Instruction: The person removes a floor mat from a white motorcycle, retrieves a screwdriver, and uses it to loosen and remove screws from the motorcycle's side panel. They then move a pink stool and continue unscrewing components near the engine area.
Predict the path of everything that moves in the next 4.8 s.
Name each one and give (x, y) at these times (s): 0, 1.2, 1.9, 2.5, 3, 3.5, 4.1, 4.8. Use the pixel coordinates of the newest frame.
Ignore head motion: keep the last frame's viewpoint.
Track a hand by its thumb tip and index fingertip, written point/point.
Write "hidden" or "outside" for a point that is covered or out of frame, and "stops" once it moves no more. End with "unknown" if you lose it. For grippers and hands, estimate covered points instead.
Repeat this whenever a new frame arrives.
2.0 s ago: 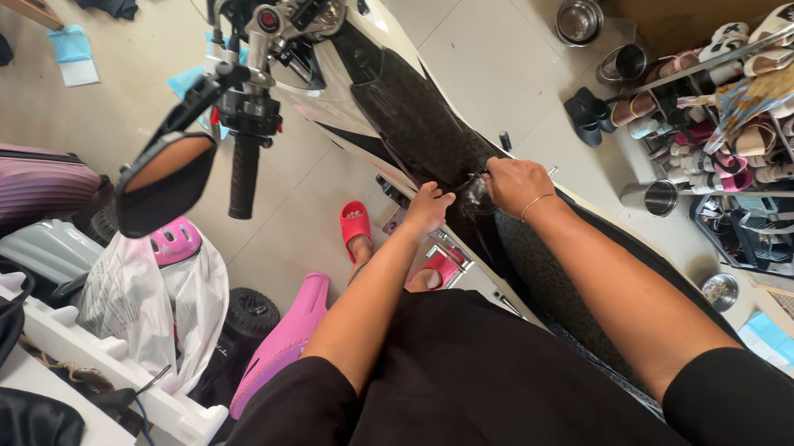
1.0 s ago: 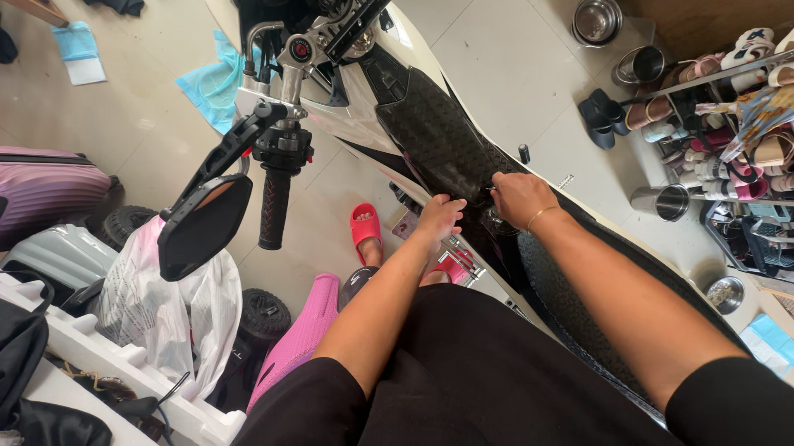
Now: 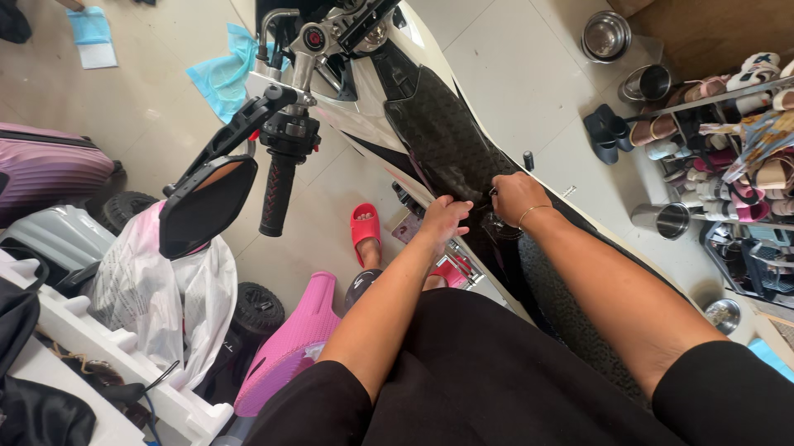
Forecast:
black carbon-pattern compartment lid: (444, 138) (444, 138) (444, 138) (444, 138) (485, 134) (459, 34) (397, 24) (397, 24)
silver locking pliers: hidden hidden hidden hidden hidden (495, 144) (483, 144) (425, 241)
left hand: (470, 202)/(455, 198) (467, 190)/(461, 205) (468, 237)/(499, 163) (472, 210)/(498, 164) (506, 198)/(524, 141) (472, 74)/(459, 57) (434, 157)/(398, 134) (438, 233)/(442, 236)
right hand: (496, 199)/(500, 197) (499, 199)/(510, 203) (498, 202)/(508, 206) (506, 204)/(513, 204) (554, 166)/(543, 143) (527, 118)/(525, 106) (476, 173)/(492, 157) (437, 260)/(443, 244)

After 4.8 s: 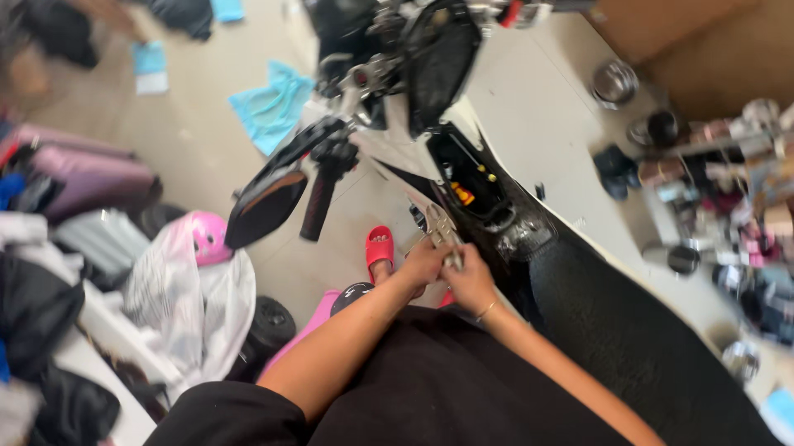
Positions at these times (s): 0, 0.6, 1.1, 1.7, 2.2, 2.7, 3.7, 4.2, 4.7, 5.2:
silver locking pliers: (443, 233) (319, 334) (155, 415) (117, 404) outside stops
yellow and black T-handle driver: (480, 168) (480, 168) (480, 168) (480, 168) (480, 168) (480, 168) (409, 189) (410, 180) (416, 228) (392, 305)
left hand: (450, 241)/(452, 246) (305, 344)/(320, 341) outside outside outside (292, 354)/(301, 366) (369, 357)/(370, 356) (357, 372)/(359, 371) (359, 357)/(368, 357) (353, 388)/(366, 391)
right hand: (445, 263)/(453, 252) (314, 384)/(314, 369) outside outside outside/(201, 424) (361, 305)/(365, 292) (409, 228)/(416, 225) (405, 221)/(419, 221) (405, 288)/(416, 292) (372, 386)/(384, 398)

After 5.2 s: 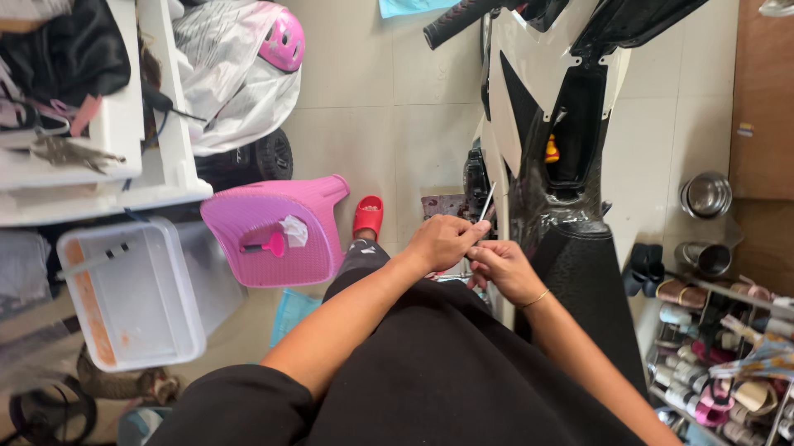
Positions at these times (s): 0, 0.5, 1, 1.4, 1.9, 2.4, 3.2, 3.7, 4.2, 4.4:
yellow and black T-handle driver: (479, 225) (406, 219) (328, 238) (362, 267) (377, 283) (371, 296) (380, 298) (380, 289) (367, 264) (368, 258)
pink plastic stool: (273, 232) (273, 232) (270, 210) (285, 224) (300, 237) (313, 232) (326, 210) (309, 231) (312, 225) (328, 243)
left hand: (485, 225)/(474, 245) (320, 197)/(314, 199) (256, 193)/(257, 175) (277, 189)/(279, 188) (272, 209)/(264, 204) (283, 207)/(273, 205) (277, 185)/(268, 188) (253, 231)/(248, 240) (267, 220)/(257, 219) (298, 220)/(289, 210)
right hand: (475, 249)/(475, 266) (439, 238)/(442, 262) (353, 263)/(355, 277) (380, 280)/(383, 291) (391, 290)/(393, 300) (385, 303)/(388, 314) (393, 306)/(394, 317) (393, 301)/(394, 310) (379, 280)/(381, 288) (378, 272)/(379, 280)

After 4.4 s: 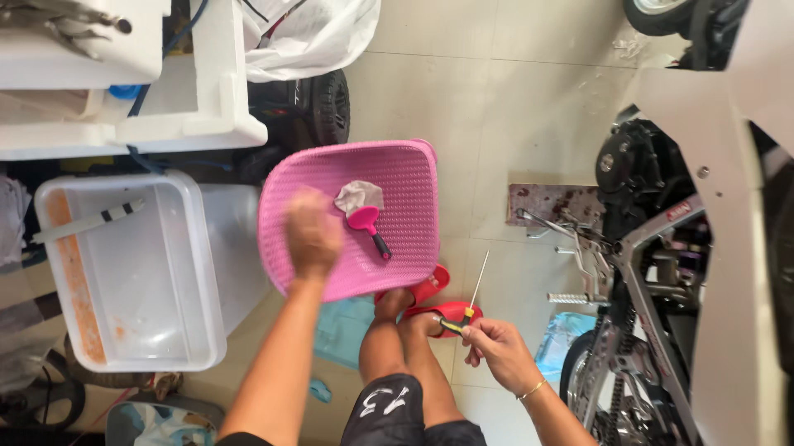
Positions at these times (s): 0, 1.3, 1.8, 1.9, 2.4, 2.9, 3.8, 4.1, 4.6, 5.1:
yellow and black T-handle driver: (469, 312) (416, 308) (450, 363) (468, 387) outside (611, 409) (572, 282) (556, 253) (595, 258) (595, 258)
pink brush with black handle: (367, 225) (268, 280) (191, 281) (213, 320) (213, 320) hidden hidden hidden hidden hidden
crumpled white tissue: (360, 196) (261, 252) (163, 253) (152, 295) (152, 295) hidden hidden hidden hidden hidden
left hand: (328, 213)/(316, 193) (275, 273)/(243, 270) (215, 272)/(149, 278) (301, 344)/(251, 332) outside/(639, 441) (625, 388)/(595, 374) (580, 273)/(571, 272) (556, 254)/(549, 247) (622, 267)/(608, 255) (623, 268)/(604, 257)
right hand: (464, 326)/(465, 340) (414, 325)/(420, 342) (446, 376)/(445, 392) (467, 405)/(470, 425) outside (616, 432)/(603, 440) (570, 290)/(584, 284) (543, 254)/(549, 259) (576, 265)/(594, 264) (573, 249)/(576, 243)

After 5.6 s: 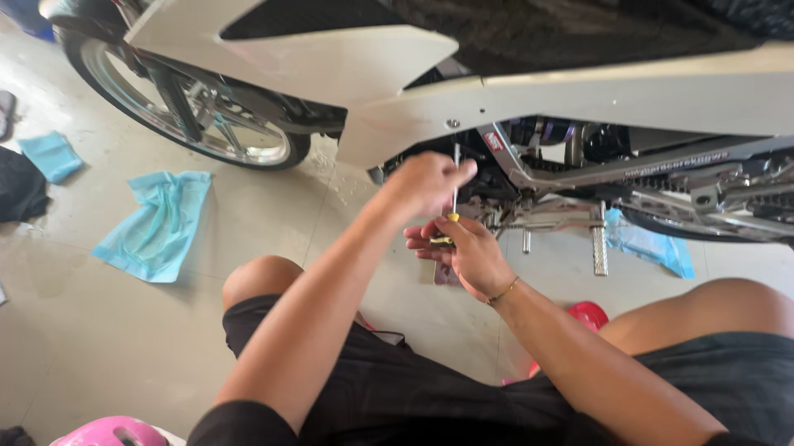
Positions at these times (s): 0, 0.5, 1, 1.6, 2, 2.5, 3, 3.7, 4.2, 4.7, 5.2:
yellow and black T-handle driver: (453, 218) (457, 203) (456, 199) (454, 198) (444, 209) (463, 163) (460, 159) (455, 184) (454, 192) (455, 192) (456, 200)
left hand: (469, 170)/(447, 199) (465, 167)/(457, 181) (464, 163)/(457, 177) (461, 160)/(454, 175) (458, 159)/(454, 175) (466, 170)/(444, 178) (463, 172)/(447, 181) (439, 121)/(355, 104) (438, 122)/(351, 105) (441, 125)/(351, 108) (438, 131)/(348, 109)
right hand: (443, 219)/(430, 237) (449, 205)/(425, 210) (449, 199)/(423, 204) (447, 196)/(421, 197) (446, 196)/(432, 193) (460, 174)/(447, 193) (440, 201)/(452, 197) (452, 198)/(443, 207) (440, 213)/(463, 206) (451, 227)/(418, 203) (450, 219)/(447, 192)

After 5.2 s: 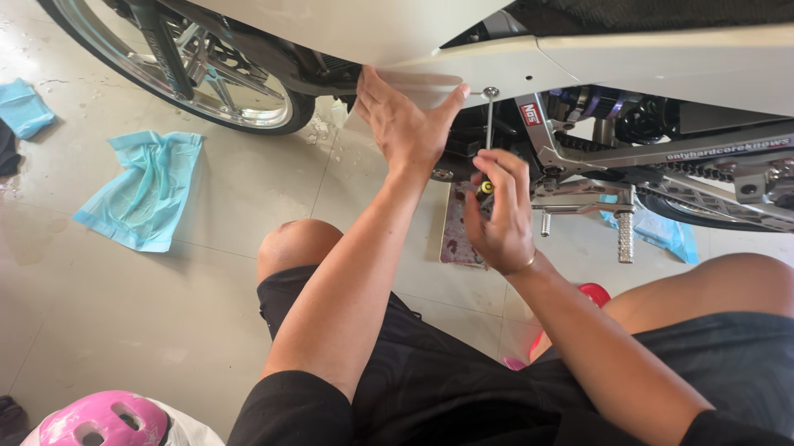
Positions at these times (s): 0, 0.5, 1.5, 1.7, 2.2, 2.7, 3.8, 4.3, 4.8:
yellow and black T-handle driver: (486, 167) (475, 160) (487, 165) (486, 164) (485, 177) (511, 203) (477, 172) (482, 161) (469, 169)
left hand: (464, 91)/(363, 60) (464, 90)/(363, 59) (452, 94)/(366, 66) (448, 95)/(367, 64) (442, 98)/(365, 68) stops
right hand: (475, 190)/(480, 157) (491, 195)/(499, 139) (506, 170)/(481, 149) (458, 175)/(483, 144) (502, 181)/(482, 166) (526, 199)/(508, 183) (482, 164)/(464, 174) (451, 166)/(459, 164) (444, 173)/(457, 162)

